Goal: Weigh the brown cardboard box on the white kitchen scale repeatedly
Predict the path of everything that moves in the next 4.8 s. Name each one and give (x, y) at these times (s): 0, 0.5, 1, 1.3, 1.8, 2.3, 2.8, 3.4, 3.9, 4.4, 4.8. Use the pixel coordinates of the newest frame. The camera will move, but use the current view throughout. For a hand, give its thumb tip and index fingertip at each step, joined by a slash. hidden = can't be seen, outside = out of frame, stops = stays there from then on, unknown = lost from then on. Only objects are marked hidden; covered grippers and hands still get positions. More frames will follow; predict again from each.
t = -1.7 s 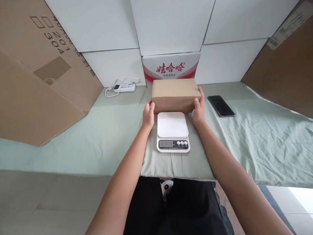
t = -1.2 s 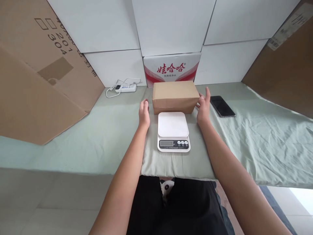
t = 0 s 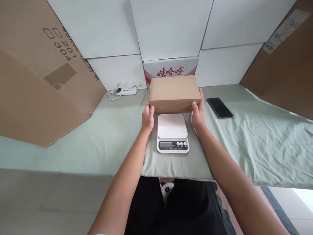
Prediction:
small brown cardboard box: (175, 94) (178, 108) (178, 114) (179, 114) (179, 99) (173, 100) (174, 100) (174, 100) (173, 99) (173, 95) (178, 104)
left hand: (152, 103)/(156, 100) (151, 123)/(155, 116) (148, 129)/(153, 118) (144, 128)/(148, 116) (145, 117)/(150, 106) (153, 103)/(154, 103) stops
right hand: (192, 103)/(196, 87) (201, 120)/(205, 102) (203, 125)/(206, 107) (209, 125)/(211, 105) (213, 111)/(214, 90) (191, 103)/(193, 91) (191, 102)/(194, 92) (192, 102)/(195, 93) (190, 103)/(192, 92) (194, 109)/(200, 91) (201, 115)/(210, 93)

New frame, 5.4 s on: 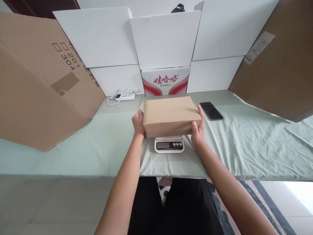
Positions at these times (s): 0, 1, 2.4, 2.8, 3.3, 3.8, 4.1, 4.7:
small brown cardboard box: (171, 117) (171, 98) (168, 100) (171, 111) (171, 116) (171, 116) (172, 116) (169, 98)
left hand: (139, 105)/(140, 120) (134, 112)/(144, 104) (145, 103)/(151, 102) (141, 123)/(148, 113) (140, 130)/(148, 120) (139, 130)/(148, 120) (140, 130)/(148, 120) (145, 104)/(151, 100)
right hand: (191, 122)/(196, 105) (196, 113)/(201, 93) (186, 106)/(186, 95) (193, 122)/(196, 106) (195, 127)/(197, 112) (196, 127)/(197, 112) (196, 127)/(196, 112) (189, 103)/(190, 91)

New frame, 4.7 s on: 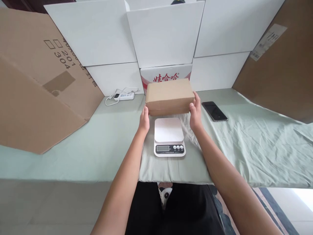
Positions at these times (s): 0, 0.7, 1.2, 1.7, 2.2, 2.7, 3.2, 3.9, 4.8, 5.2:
small brown cardboard box: (170, 97) (169, 103) (168, 103) (168, 103) (168, 103) (169, 103) (169, 103) (169, 97) (173, 118) (172, 115)
left hand: (144, 104)/(151, 100) (145, 107)/(149, 104) (140, 106)/(146, 105) (143, 105)/(150, 104) (139, 105)/(147, 104) (142, 105)/(150, 105) (142, 105)/(150, 105) (144, 107)/(148, 102) (140, 132)/(141, 119) (140, 131)/(148, 121)
right hand: (191, 102)/(192, 90) (187, 105)/(189, 98) (187, 107)/(188, 98) (186, 107)/(189, 99) (188, 106)/(191, 99) (188, 107)/(190, 99) (185, 107)/(187, 99) (187, 105)/(191, 91) (197, 129)/(203, 111) (197, 126)/(200, 109)

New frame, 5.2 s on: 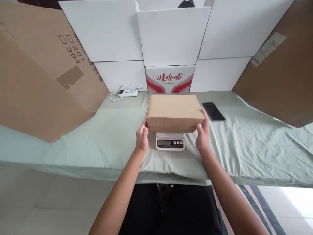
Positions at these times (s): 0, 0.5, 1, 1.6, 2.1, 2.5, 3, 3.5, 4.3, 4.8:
small brown cardboard box: (174, 114) (172, 97) (171, 102) (171, 103) (171, 103) (171, 103) (172, 98) (174, 115) (176, 107) (170, 101)
left hand: (145, 126)/(151, 117) (148, 105)/(152, 102) (149, 105)/(153, 105) (145, 104)/(149, 103) (148, 105)/(154, 104) (150, 105)/(156, 105) (149, 108)/(153, 103) (146, 127)/(153, 116) (144, 123)/(151, 111) (148, 105)/(152, 104)
right hand: (196, 124)/(199, 110) (189, 104)/(192, 91) (187, 105)/(190, 95) (189, 105)/(193, 96) (187, 105)/(191, 97) (186, 106)/(187, 98) (187, 111)/(195, 94) (193, 124)/(199, 109) (199, 118)/(203, 102) (186, 104)/(188, 95)

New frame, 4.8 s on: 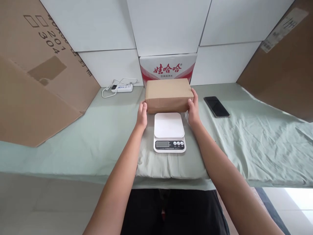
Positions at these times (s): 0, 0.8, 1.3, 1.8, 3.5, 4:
small brown cardboard box: (169, 96) (169, 97) (174, 103) (173, 112) (170, 97) (175, 108)
left hand: (143, 102)/(149, 99) (144, 102)/(151, 100) (143, 119)/(149, 106) (139, 128)/(145, 114) (150, 100)/(153, 97) (145, 128)/(152, 111)
right hand: (188, 99)/(189, 88) (186, 101)/(188, 90) (197, 114)/(200, 95) (201, 122)/(205, 103) (189, 98)/(191, 87) (203, 119)/(207, 100)

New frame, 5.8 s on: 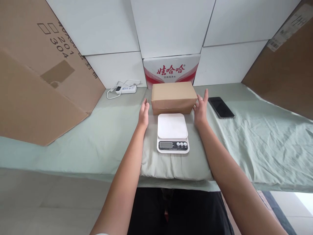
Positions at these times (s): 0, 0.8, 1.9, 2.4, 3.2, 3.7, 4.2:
small brown cardboard box: (174, 98) (181, 96) (178, 108) (173, 97) stops
left hand: (147, 101)/(148, 98) (155, 114)/(155, 99) (136, 124)/(150, 112) (149, 102)/(154, 101) (138, 100)/(144, 99) (134, 100)/(144, 99) (140, 108)/(135, 113)
right hand: (198, 98)/(205, 88) (198, 107)/(205, 88) (204, 121)/(212, 98) (191, 101)/(193, 88) (195, 101)/(198, 92) stops

